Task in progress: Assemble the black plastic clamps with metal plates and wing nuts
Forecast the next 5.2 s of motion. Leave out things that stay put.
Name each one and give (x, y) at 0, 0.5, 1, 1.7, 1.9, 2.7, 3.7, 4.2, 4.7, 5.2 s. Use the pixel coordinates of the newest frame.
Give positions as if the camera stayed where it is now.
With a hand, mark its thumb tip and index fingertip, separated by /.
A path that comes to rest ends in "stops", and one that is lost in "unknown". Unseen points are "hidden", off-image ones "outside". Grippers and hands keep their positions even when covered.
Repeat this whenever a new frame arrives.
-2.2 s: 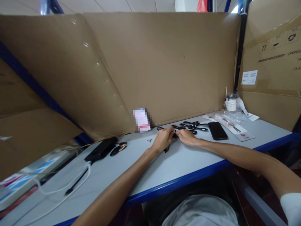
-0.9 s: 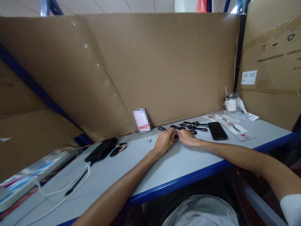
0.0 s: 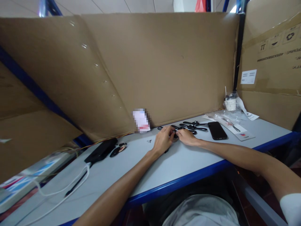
left hand: (173, 133)/(175, 130) (174, 134)/(175, 131) (173, 134)/(175, 133) (172, 133)/(175, 133) (174, 134)/(175, 132) (173, 134)/(176, 132) (172, 134)/(174, 133) (172, 134)/(175, 133) (172, 133)/(176, 134) (174, 133)/(171, 136)

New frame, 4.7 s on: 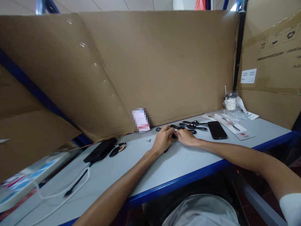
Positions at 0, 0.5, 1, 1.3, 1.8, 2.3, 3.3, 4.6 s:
black wristwatch: (174, 134) (174, 134) (174, 134) (173, 130) (172, 128) (172, 128) (173, 128) (173, 132)
left hand: (171, 133)/(175, 134) (174, 132)/(171, 136) (171, 133)/(174, 132) (170, 126)/(166, 126) (173, 126)/(173, 132) (172, 126)/(171, 132) (172, 125)/(171, 135) (174, 132)/(171, 135)
right hand: (175, 133)/(176, 136) (176, 132)/(176, 136) (176, 132)/(176, 136) (177, 128)/(176, 134) (175, 127)/(174, 134) (175, 125)/(174, 132) (174, 126)/(174, 132) (175, 132)/(175, 136)

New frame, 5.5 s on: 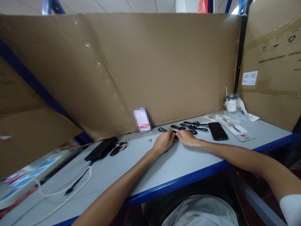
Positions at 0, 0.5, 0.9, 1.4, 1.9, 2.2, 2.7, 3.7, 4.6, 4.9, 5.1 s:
black wristwatch: (174, 134) (175, 134) (175, 133) (175, 135) (175, 138) (174, 139) (174, 137) (174, 130) (187, 124) stops
left hand: (173, 134)/(172, 137) (173, 135)/(172, 137) (173, 132)/(171, 133) (173, 135)/(174, 135) (176, 134)/(170, 141) (176, 136)/(171, 142) (177, 138)/(170, 142) (168, 128)/(169, 128) (180, 140)/(183, 134) stops
right hand: (176, 134)/(177, 137) (176, 134)/(176, 137) (176, 132)/(176, 138) (176, 133)/(182, 138) (177, 135)/(184, 138) (176, 138)/(183, 140) (177, 136)/(184, 138) (178, 128)/(183, 132) (192, 122)/(193, 124) (192, 126)/(193, 127) (194, 129)/(194, 130)

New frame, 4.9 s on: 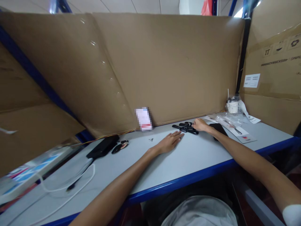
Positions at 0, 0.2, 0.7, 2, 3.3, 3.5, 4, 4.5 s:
black wristwatch: (185, 129) (185, 129) (185, 130) (181, 133) (180, 134) stops
left hand: (180, 139)/(184, 134) (180, 139)/(184, 134) (180, 139)/(184, 134) (179, 138)/(182, 137) (178, 138)/(180, 138) (176, 137)/(178, 137) (172, 139)/(166, 137) (174, 138)/(171, 137)
right hand: (193, 126)/(194, 128) (195, 130)/(195, 131) (195, 128)/(193, 125) (184, 136)/(186, 136) stops

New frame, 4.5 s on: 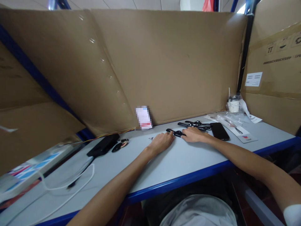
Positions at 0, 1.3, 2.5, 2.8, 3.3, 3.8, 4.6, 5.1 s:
black wristwatch: (178, 134) (178, 133) (178, 133) (179, 133) (181, 132) (185, 130) (183, 125) (182, 126)
small round metal plate: hidden hidden hidden hidden hidden (170, 124) (171, 128) (176, 131)
left hand: (174, 137)/(171, 136) (172, 133)/(170, 133) (172, 135)/(167, 135) (167, 132)/(167, 133) (168, 133)/(167, 134) (171, 123)/(173, 127) (170, 124)/(174, 128) (175, 134)/(175, 129)
right hand: (182, 136)/(184, 136) (182, 136)/(185, 136) (182, 136)/(185, 136) (182, 136)/(185, 137) (181, 135)/(187, 136) (186, 133)/(189, 133) (183, 127)/(183, 129) (181, 128)/(184, 129)

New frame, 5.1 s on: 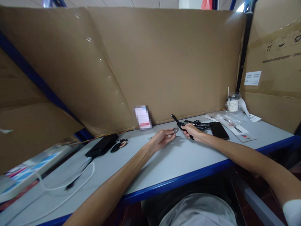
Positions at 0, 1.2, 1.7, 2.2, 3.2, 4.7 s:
left hand: (174, 133)/(174, 129) (177, 130)/(175, 131) (177, 129)/(175, 131) (180, 131)/(176, 133) (182, 132)/(178, 133) (181, 130)/(179, 134)

